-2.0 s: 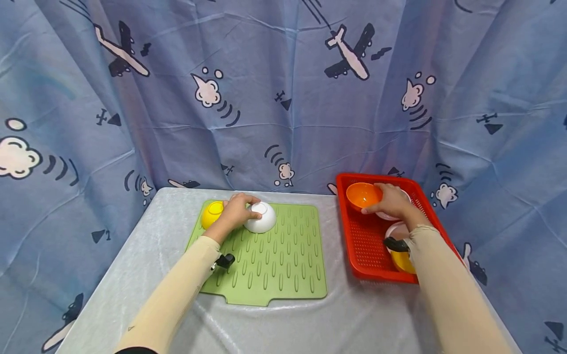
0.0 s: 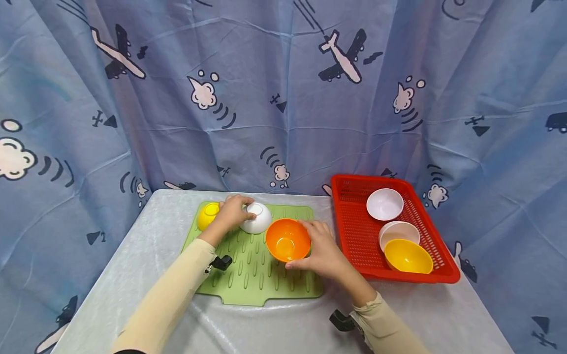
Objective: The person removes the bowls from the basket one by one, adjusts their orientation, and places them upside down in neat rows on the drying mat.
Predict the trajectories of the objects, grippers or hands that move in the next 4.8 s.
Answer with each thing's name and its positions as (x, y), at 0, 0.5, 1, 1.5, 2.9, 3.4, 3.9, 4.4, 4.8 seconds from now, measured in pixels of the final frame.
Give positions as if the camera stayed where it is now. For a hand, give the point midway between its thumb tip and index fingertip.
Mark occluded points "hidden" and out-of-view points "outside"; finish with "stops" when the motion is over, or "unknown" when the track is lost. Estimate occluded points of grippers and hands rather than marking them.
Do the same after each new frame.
orange bowl: (288, 241) (285, 243) (286, 241) (285, 241) (279, 241) (278, 239) (280, 236) (284, 220) (290, 215)
left hand: (265, 208) (267, 209) (274, 238) (280, 248) (278, 245) (273, 240) (277, 234) (282, 216) (289, 211)
right hand: (301, 242) (298, 244) (299, 244) (299, 243) (299, 240) (298, 240) (300, 236) (304, 224) (309, 219)

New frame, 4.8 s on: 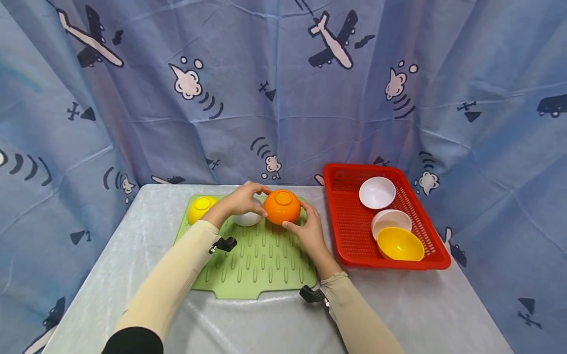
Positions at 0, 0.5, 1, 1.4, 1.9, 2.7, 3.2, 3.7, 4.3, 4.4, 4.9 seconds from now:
left hand: (281, 204) (285, 205) (286, 209) (286, 210) (299, 203) stops
right hand: (301, 211) (305, 212) (306, 214) (306, 215) (306, 215) (297, 212) (316, 218) (359, 223) (402, 236) (405, 238) (407, 242)

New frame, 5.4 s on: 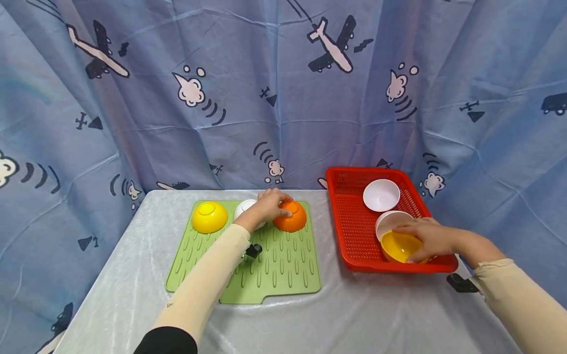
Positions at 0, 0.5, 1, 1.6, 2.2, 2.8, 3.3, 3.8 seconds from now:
yellow bowl: (402, 247) (401, 246) (392, 237) (363, 224) (305, 243) (288, 259) (286, 259) (286, 255)
right hand: (407, 247) (406, 244) (397, 232) (369, 221) (313, 239) (297, 255) stops

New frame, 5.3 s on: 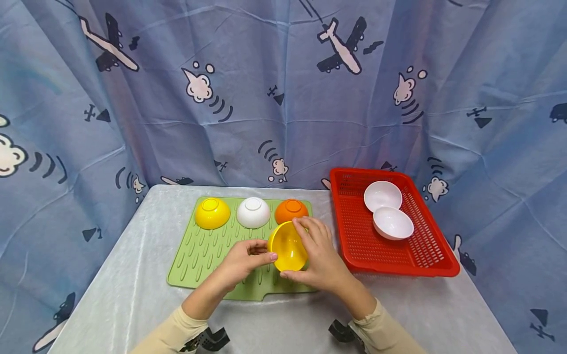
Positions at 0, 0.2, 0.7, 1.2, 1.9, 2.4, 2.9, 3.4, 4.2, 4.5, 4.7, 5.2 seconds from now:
yellow bowl: (288, 247) (285, 245) (282, 239) (284, 243) (271, 239) (239, 236) (213, 242) (201, 247) stops
left hand: (285, 251) (283, 249) (280, 246) (278, 245) (265, 240) (234, 236) (209, 241) (199, 247) (202, 240) (212, 240) stops
right hand: (296, 245) (304, 236) (307, 235) (305, 238) (291, 238) (258, 235) (232, 241) (220, 246) stops

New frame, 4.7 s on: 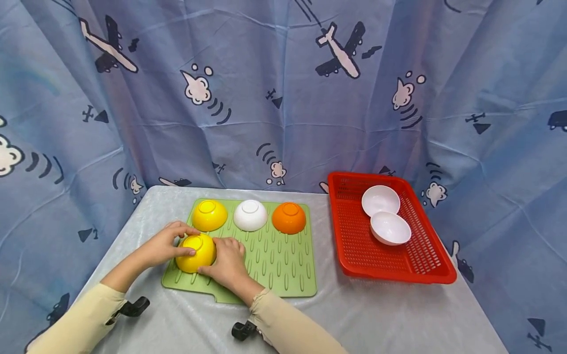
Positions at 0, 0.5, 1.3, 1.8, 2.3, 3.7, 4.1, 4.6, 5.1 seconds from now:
right hand: (215, 253) (217, 250) (237, 239) (269, 227) (310, 216) (395, 220) (399, 228) stops

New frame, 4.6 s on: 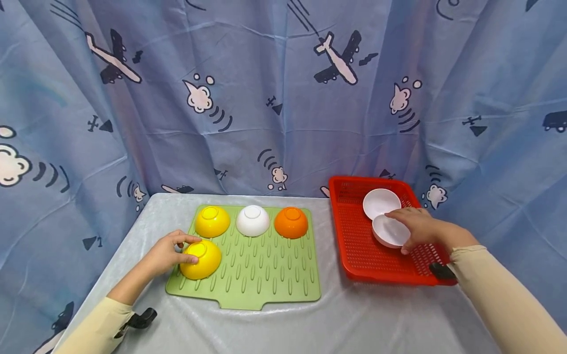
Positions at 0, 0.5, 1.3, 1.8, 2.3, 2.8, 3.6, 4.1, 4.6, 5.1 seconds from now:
white bowl: (392, 231) (390, 231) (387, 208) (377, 209) (360, 215) (332, 224) (299, 236) (282, 247) (275, 253) (273, 255)
left hand: (211, 249) (210, 249) (210, 249) (211, 249) (211, 249) (211, 249) (235, 240) (259, 247) (268, 256) (269, 260)
right hand: (401, 233) (400, 232) (396, 210) (385, 209) (369, 217) (342, 225) (309, 238) (294, 247) (288, 255) (285, 256)

